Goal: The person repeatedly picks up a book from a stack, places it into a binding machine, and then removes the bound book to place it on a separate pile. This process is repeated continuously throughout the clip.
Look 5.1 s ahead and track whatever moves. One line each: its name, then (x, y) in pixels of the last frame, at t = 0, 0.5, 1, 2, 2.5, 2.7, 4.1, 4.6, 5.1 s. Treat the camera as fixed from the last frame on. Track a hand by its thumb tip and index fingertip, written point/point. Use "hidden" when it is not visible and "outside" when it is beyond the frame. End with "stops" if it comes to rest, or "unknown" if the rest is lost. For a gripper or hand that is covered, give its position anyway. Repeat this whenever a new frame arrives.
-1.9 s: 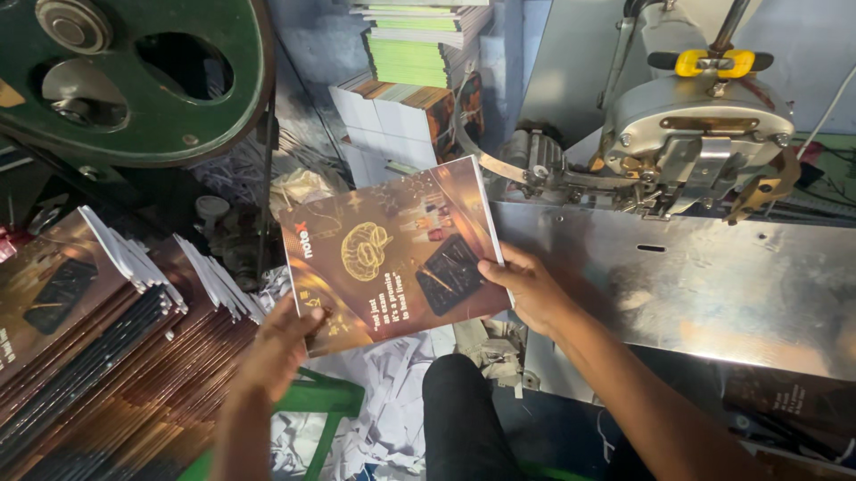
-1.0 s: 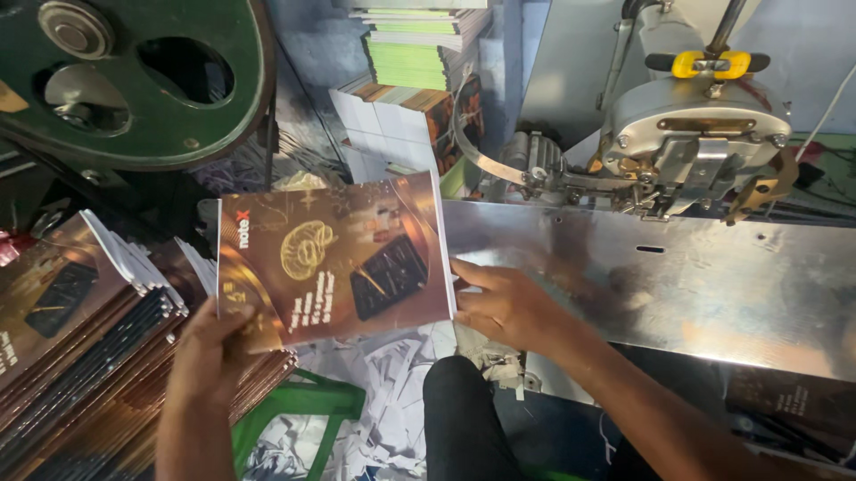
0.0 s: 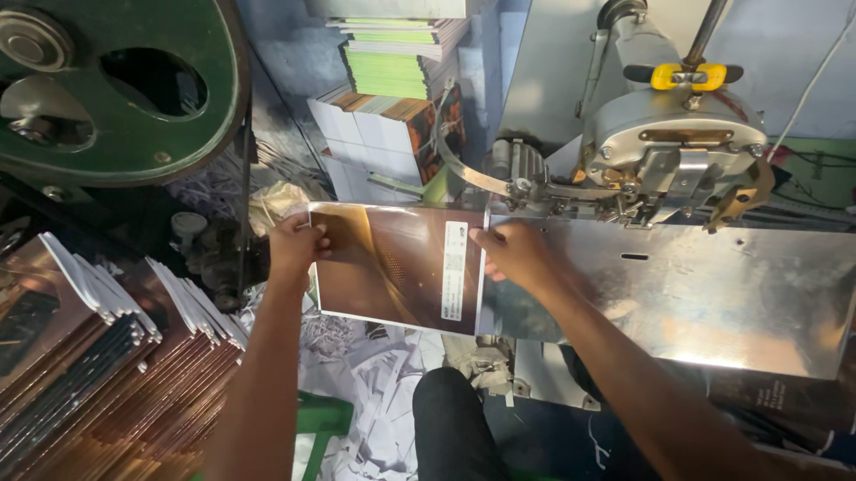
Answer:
brown glossy noteX notebook: (399, 265) (430, 273) (481, 275) (566, 287) (568, 285) (591, 288) (711, 305) (715, 306) (746, 320)
left hand: (323, 226)/(323, 216) (356, 229)/(345, 224) (402, 229)/(388, 228) (482, 241)/(468, 239) (479, 243)/(482, 224) (502, 250)/(503, 234) (594, 274)/(608, 243) (600, 274)/(611, 241) (598, 289)/(604, 246)
right hand: (475, 235)/(480, 250) (508, 233)/(521, 258) (565, 235)/(579, 257) (662, 262)/(669, 219) (665, 262)/(671, 222) (688, 265)/(699, 228) (657, 261)/(680, 218) (667, 265)/(688, 225) (746, 287)/(733, 224)

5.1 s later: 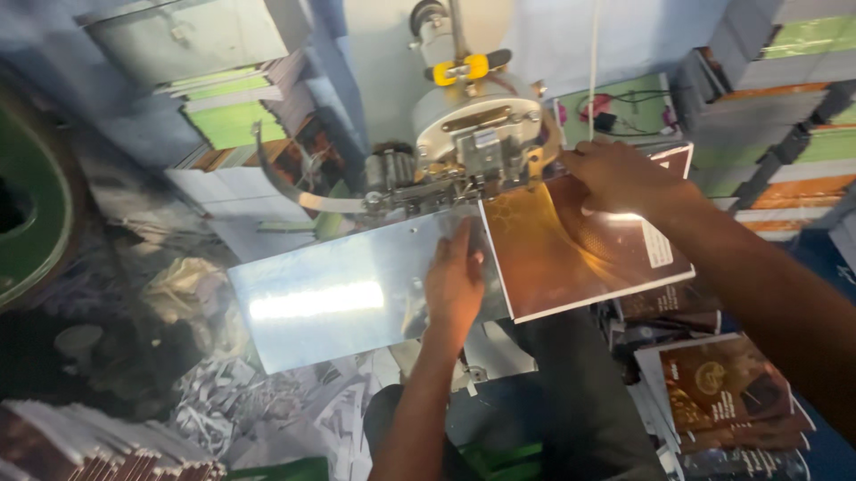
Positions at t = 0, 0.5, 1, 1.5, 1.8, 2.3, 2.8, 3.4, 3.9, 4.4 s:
brown glossy noteX notebook: (588, 238) (685, 197) outside (730, 375) (730, 375) (730, 375) (730, 375) (730, 375) (730, 375) hidden
left hand: (476, 255)/(465, 216) (476, 257)/(466, 218) (480, 259)/(464, 218) (483, 261)/(466, 218) (480, 262)/(465, 220) (477, 266)/(461, 242) (462, 268)/(456, 266) (409, 281)/(397, 262) (358, 307)/(339, 284) (178, 393)/(128, 379)
right hand: (590, 208)/(563, 160) (702, 164)/(707, 154) outside (780, 409)/(770, 378) (769, 365)/(772, 317) (696, 237)/(711, 184) (553, 239)/(546, 200) (422, 271)/(401, 242) (364, 258)/(345, 225) (360, 259)/(339, 226)

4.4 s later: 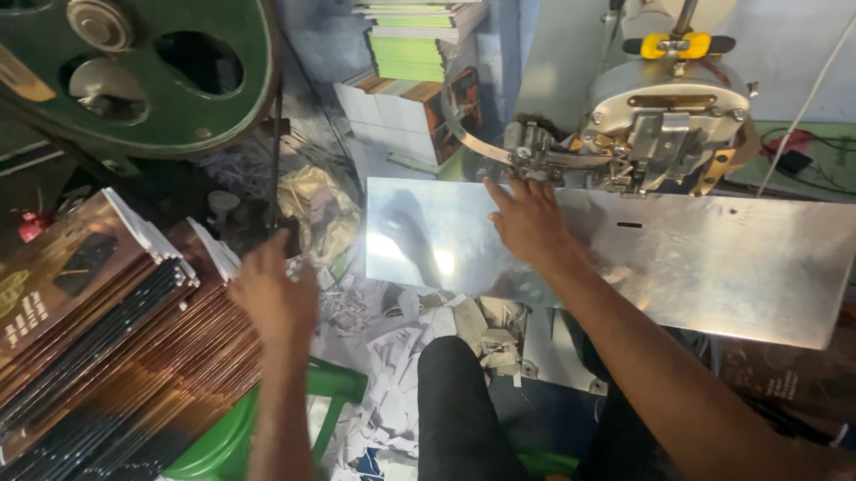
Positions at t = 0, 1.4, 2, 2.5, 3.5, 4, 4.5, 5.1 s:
brown glossy noteX notebook: (60, 271) (1, 329) outside (48, 307) (310, 232) (328, 235) (337, 233) (292, 222)
left hand: (310, 263)/(283, 235) (159, 305)/(141, 288) (211, 343)/(186, 310) (173, 286)/(111, 251) (272, 244)/(261, 231) (302, 312)/(296, 284) (311, 300)/(311, 296) (280, 310)/(271, 294)
right hand: (490, 219)/(487, 181) (361, 244)/(366, 222) (233, 285)/(230, 275) (330, 273)/(321, 254) (457, 257)/(445, 237) (455, 254)/(445, 234) (454, 254)/(445, 235) (456, 299)/(442, 232)

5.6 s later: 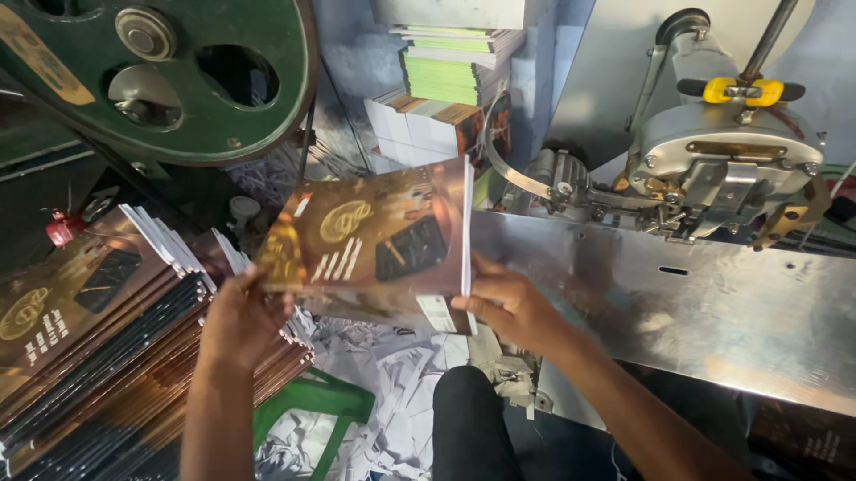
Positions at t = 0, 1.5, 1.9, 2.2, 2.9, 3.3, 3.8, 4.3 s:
brown glossy noteX notebook: (368, 240) (479, 273) (519, 280) (562, 289) (602, 296) (606, 296) (659, 303) (675, 312)
left hand: (252, 269)/(271, 265) (413, 213)/(404, 217) (449, 217)/(437, 224) (487, 225)/(474, 230) (526, 233)/(513, 242) (529, 231)/(516, 222) (567, 252)/(574, 235) (585, 259)/(589, 239)
right hand: (460, 305)/(451, 294) (562, 236)/(569, 253) (612, 242)/(620, 256) (661, 252)/(669, 262) (709, 273)/(720, 239) (713, 274)/(724, 237) (776, 286)/(787, 248) (797, 291)/(808, 254)

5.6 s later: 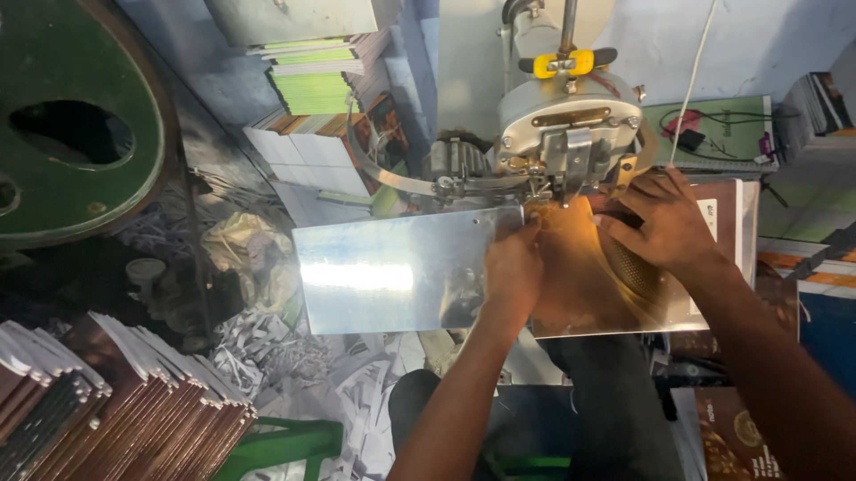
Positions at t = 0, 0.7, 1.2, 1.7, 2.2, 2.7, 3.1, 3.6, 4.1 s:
brown glossy noteX notebook: (634, 259) (680, 262) outside outside (776, 425) stops
left hand: (532, 244)/(541, 217) (535, 252)/(534, 230) (540, 261)/(538, 241) (544, 259)/(536, 246) (543, 260)/(533, 247) (540, 266)/(525, 224) (519, 265)/(508, 238) (467, 263)/(461, 259) (376, 291)/(366, 271)
right hand: (601, 228)/(607, 189) (685, 229)/(680, 187) outside/(854, 225) outside outside/(849, 438) (830, 312)/(850, 259) (683, 261)/(677, 216) (526, 268)/(508, 245) (430, 257)/(415, 213)

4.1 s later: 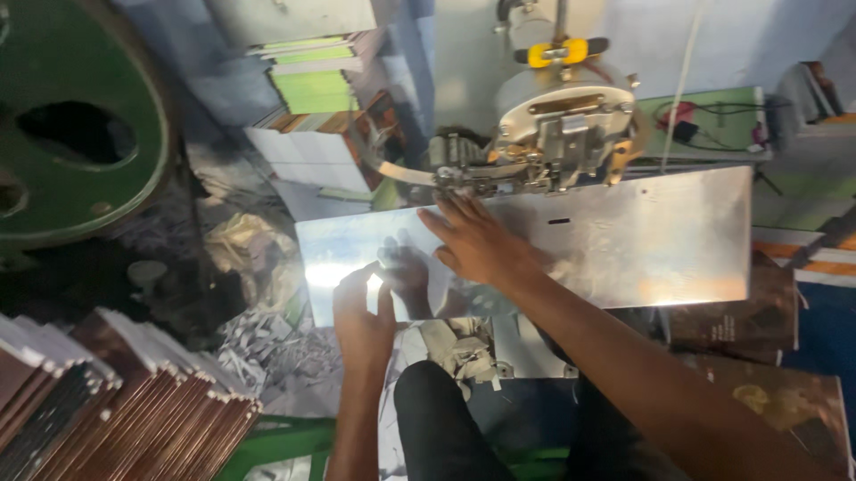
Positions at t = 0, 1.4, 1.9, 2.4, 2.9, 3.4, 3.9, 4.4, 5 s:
brown glossy noteX notebook: hidden outside outside (11, 455) (119, 405) (299, 336) (353, 311) (352, 317) (352, 304)
left hand: (385, 286)/(375, 267) (26, 438)/outside (47, 429)/(33, 421) (129, 420)/(116, 406) (141, 433)/(118, 406) (208, 340)/(179, 321) (274, 306)/(246, 297) (257, 338)/(254, 324) (307, 369)/(303, 358)
right hand: (437, 253)/(422, 210) (399, 257)/(390, 209) (373, 254)/(375, 219) (143, 341)/(163, 349) (246, 347)/(238, 328) (388, 307)/(375, 286) (443, 295)/(431, 273) (446, 298)/(435, 275) (439, 292)/(427, 272)

